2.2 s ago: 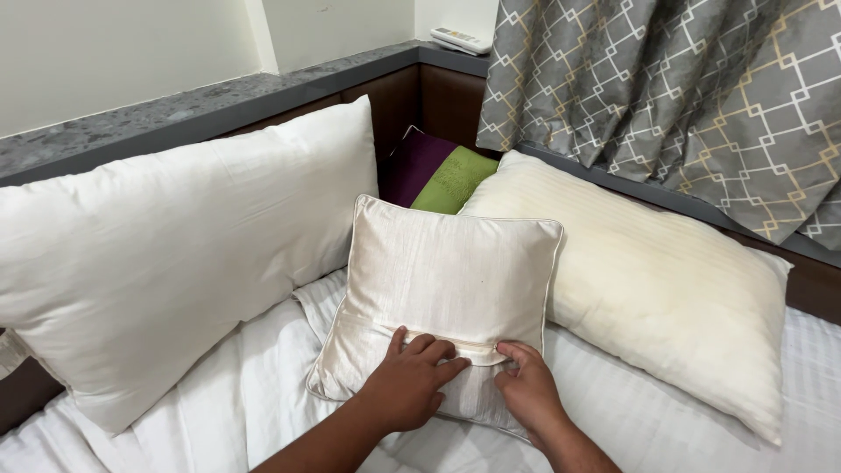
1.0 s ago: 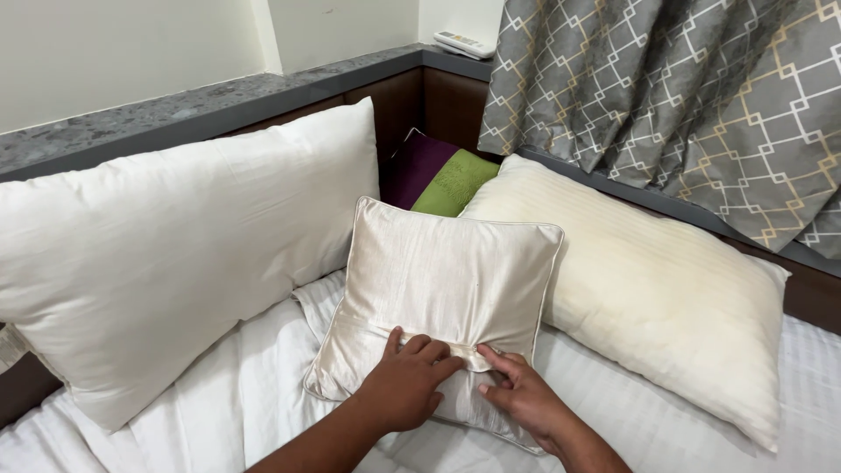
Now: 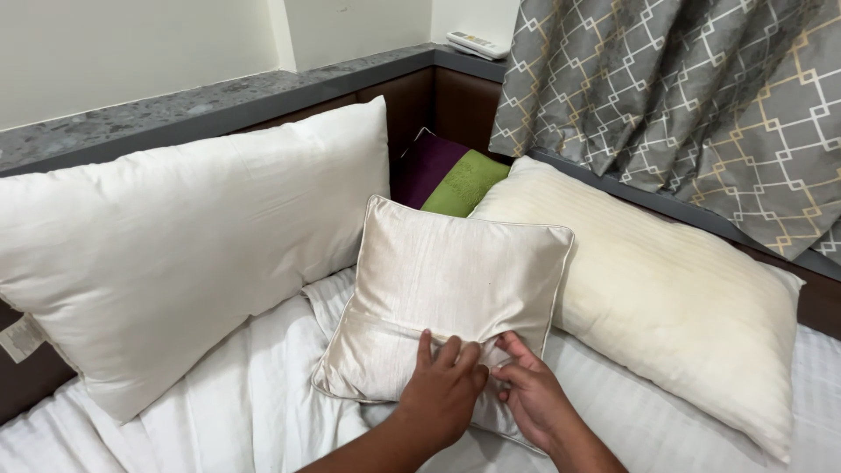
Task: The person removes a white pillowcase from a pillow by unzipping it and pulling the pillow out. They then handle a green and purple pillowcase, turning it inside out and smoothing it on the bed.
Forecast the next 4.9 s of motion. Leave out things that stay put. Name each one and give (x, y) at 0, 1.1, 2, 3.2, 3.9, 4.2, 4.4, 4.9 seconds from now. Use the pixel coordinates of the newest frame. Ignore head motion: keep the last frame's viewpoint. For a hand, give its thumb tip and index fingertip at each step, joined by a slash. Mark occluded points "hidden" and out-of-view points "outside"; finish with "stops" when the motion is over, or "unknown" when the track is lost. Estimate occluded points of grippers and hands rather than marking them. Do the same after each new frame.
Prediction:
left hand: (470, 396)/(477, 372) (454, 393)/(453, 374) (412, 366)/(413, 346) (399, 340)/(397, 338) (352, 327)/(352, 307) (376, 332)/(380, 320) (400, 343)/(396, 337) (395, 350)/(356, 300)
right hand: (499, 369)/(499, 338) (489, 358)/(526, 318) (481, 350)/(524, 326) (436, 424)/(423, 394) (438, 425)/(433, 420) (440, 427)/(431, 418) (441, 424)/(432, 413) (448, 419)/(443, 413)

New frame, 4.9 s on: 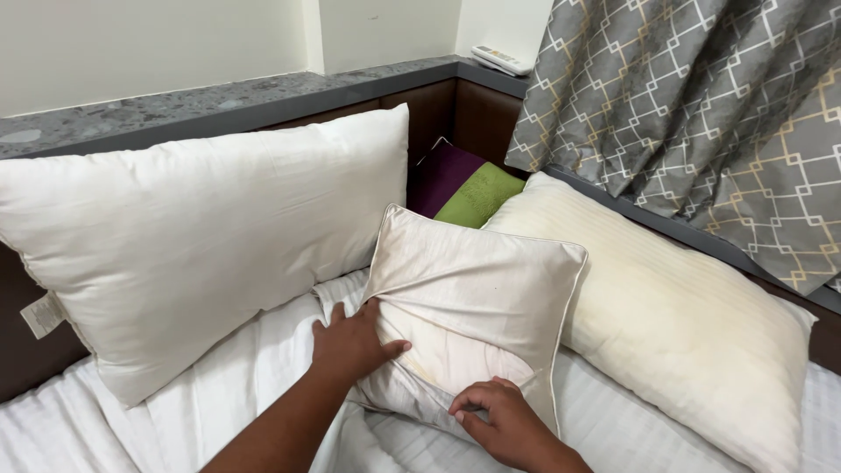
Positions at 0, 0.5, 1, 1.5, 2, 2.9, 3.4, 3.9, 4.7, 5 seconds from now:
left hand: (408, 349)/(372, 298) (468, 385)/(464, 338) (420, 350)/(395, 310) (431, 368)/(403, 316) (424, 350)/(427, 328) (426, 349)/(428, 322) stops
right hand: (457, 422)/(452, 416) (452, 435)/(446, 403) (479, 385)/(513, 348) (475, 386)/(514, 345) (503, 349)/(513, 359) (499, 307)/(512, 308) (515, 296)/(515, 296) (653, 339)/(650, 348) (519, 326)/(521, 329) (641, 336)/(662, 328)

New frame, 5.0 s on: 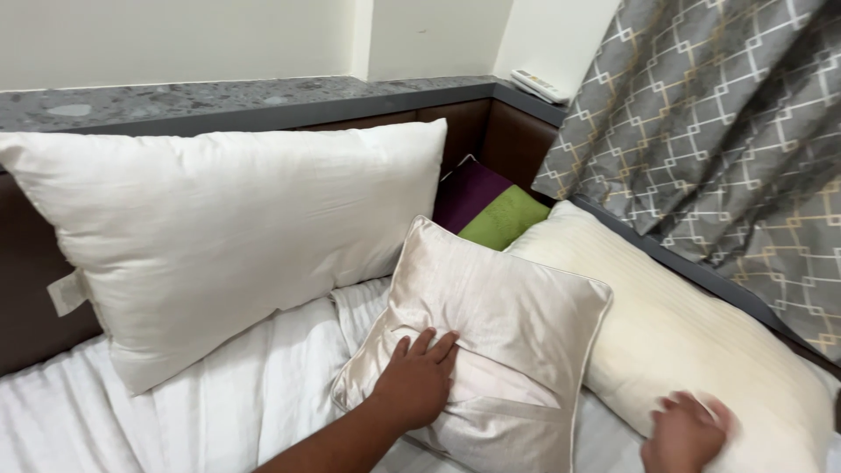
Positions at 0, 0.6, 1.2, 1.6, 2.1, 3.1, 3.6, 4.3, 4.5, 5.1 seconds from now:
left hand: (448, 381)/(454, 347) (448, 383)/(453, 344) (447, 383)/(451, 347) (449, 384)/(452, 347) (442, 379)/(447, 342) (443, 375)/(448, 338) (446, 410)/(440, 385) (453, 372)/(447, 373) (456, 377)/(447, 369) (419, 378)/(421, 362)
right hand: (667, 391)/(689, 386) (578, 351)/(580, 349) (616, 360)/(611, 356) (636, 360)/(625, 370) (767, 450)/(795, 446) unknown

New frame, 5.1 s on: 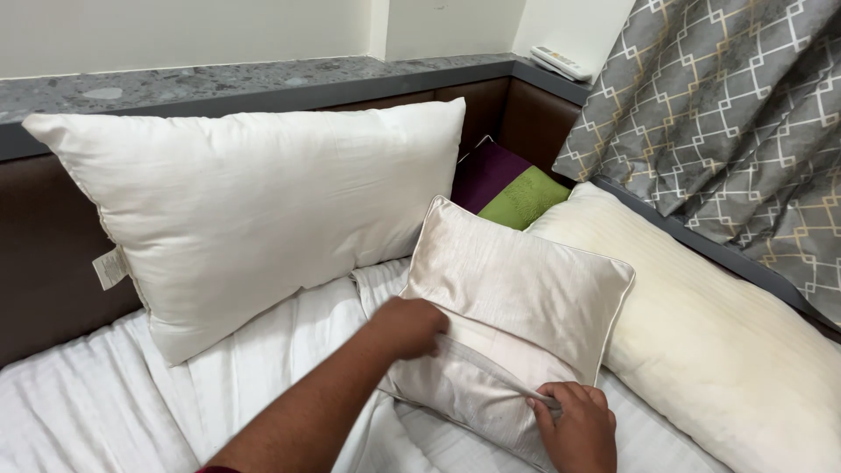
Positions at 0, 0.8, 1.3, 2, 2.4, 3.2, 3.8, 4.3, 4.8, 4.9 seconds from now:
white satin cushion cover with green and purple front: (502, 321) (506, 322) (504, 317) (505, 318) (503, 320) (526, 279) (613, 333) (606, 330) stops
small pinkish-white pillow insert: (502, 351) (502, 351) (502, 351) (502, 351) (502, 351) (488, 298) (555, 337) (586, 364) (572, 359) (556, 348)
left hand: (437, 353)/(439, 338) (404, 312)/(404, 312) (388, 321)/(411, 318) (395, 321)/(400, 319) (427, 348)/(391, 316) (426, 261)/(442, 222) (608, 257)/(635, 252) (522, 301)/(567, 231) (529, 296)/(546, 246) (525, 289)/(540, 259)
right hand: (531, 402)/(543, 392) (500, 416)/(512, 379) (454, 436)/(460, 385) (455, 453)/(450, 393) (451, 455)/(451, 389) (473, 411)/(498, 349) (545, 376)/(566, 352) (596, 360)/(644, 343) (573, 368)/(620, 336) (533, 380)/(547, 352)

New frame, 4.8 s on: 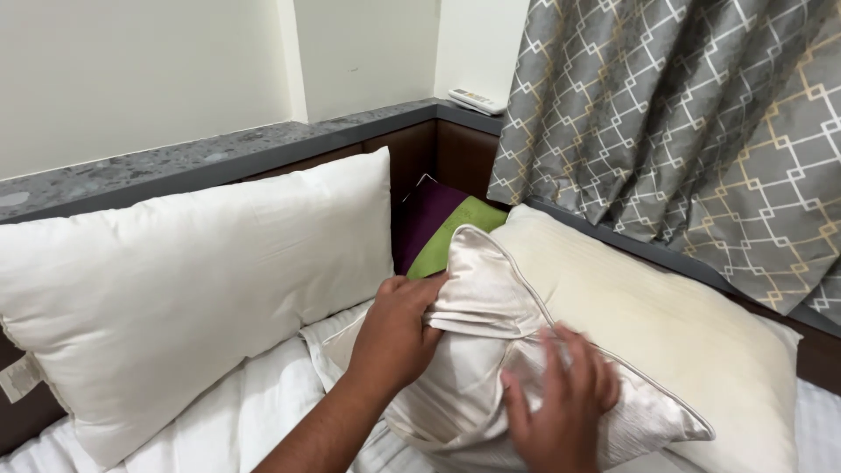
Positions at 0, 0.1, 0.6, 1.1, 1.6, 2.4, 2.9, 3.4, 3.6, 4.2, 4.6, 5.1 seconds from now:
white satin cushion cover with green and purple front: (513, 335) (514, 339) (493, 327) (485, 316) (403, 279) (405, 290) (414, 286) (434, 273) (434, 271) (445, 269) stops
small pinkish-white pillow insert: (463, 378) (445, 372) (454, 353) (461, 336) (460, 300) (472, 312) (457, 318) (429, 313) (431, 314) (438, 312) (435, 317) (438, 320)
left hand: (441, 322)/(448, 273) (436, 317)/(446, 286) (436, 322)/(449, 286) (440, 287)/(453, 250) (479, 279)/(506, 220) (488, 277)/(482, 254) (439, 268)/(467, 245) (366, 262)/(373, 248) (371, 262)/(381, 253) (368, 255)/(374, 264) (374, 268)/(386, 281) (367, 279)/(372, 258)
right hand: (496, 383)/(532, 344) (463, 403)/(471, 373) (430, 369)/(464, 300) (454, 311)/(475, 299) (475, 270)/(485, 258) (498, 323)/(505, 306) (510, 317)/(520, 312) (515, 320)/(527, 318) (520, 320)/(531, 319) (529, 321)/(540, 320) (529, 326)/(540, 326) (531, 327)/(539, 320)

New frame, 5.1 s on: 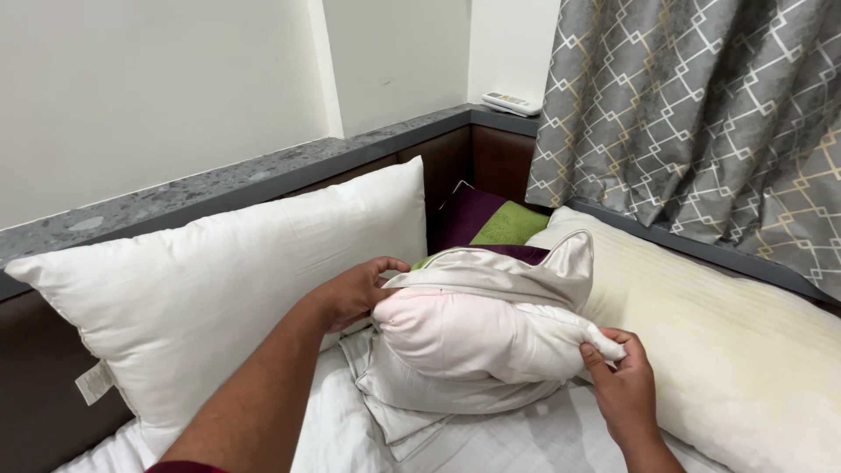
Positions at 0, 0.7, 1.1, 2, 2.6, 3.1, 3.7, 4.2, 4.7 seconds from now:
white satin cushion cover with green and purple front: (489, 281) (474, 272) (469, 273) (471, 285) (465, 291) (474, 296) (483, 297) stops
small pinkish-white pillow insert: (480, 336) (481, 323) (480, 324) (477, 346) (462, 358) (478, 358) (484, 357) (475, 358) (480, 351)
left hand: (406, 296)/(410, 274) (394, 291)/(392, 274) (382, 283)/(383, 279) (463, 337)/(442, 283) (454, 350)/(450, 316) (464, 366)/(459, 310) (467, 366)/(474, 315) (476, 385)/(454, 346) (482, 375)/(454, 317)
right hand: (583, 344)/(591, 336) (579, 333)/(597, 312) (578, 335)/(595, 313) (565, 339)/(576, 332) (483, 374)/(489, 333) (475, 392)/(506, 338) (495, 370)/(527, 325) (491, 377)/(521, 358) (505, 361)/(538, 323)

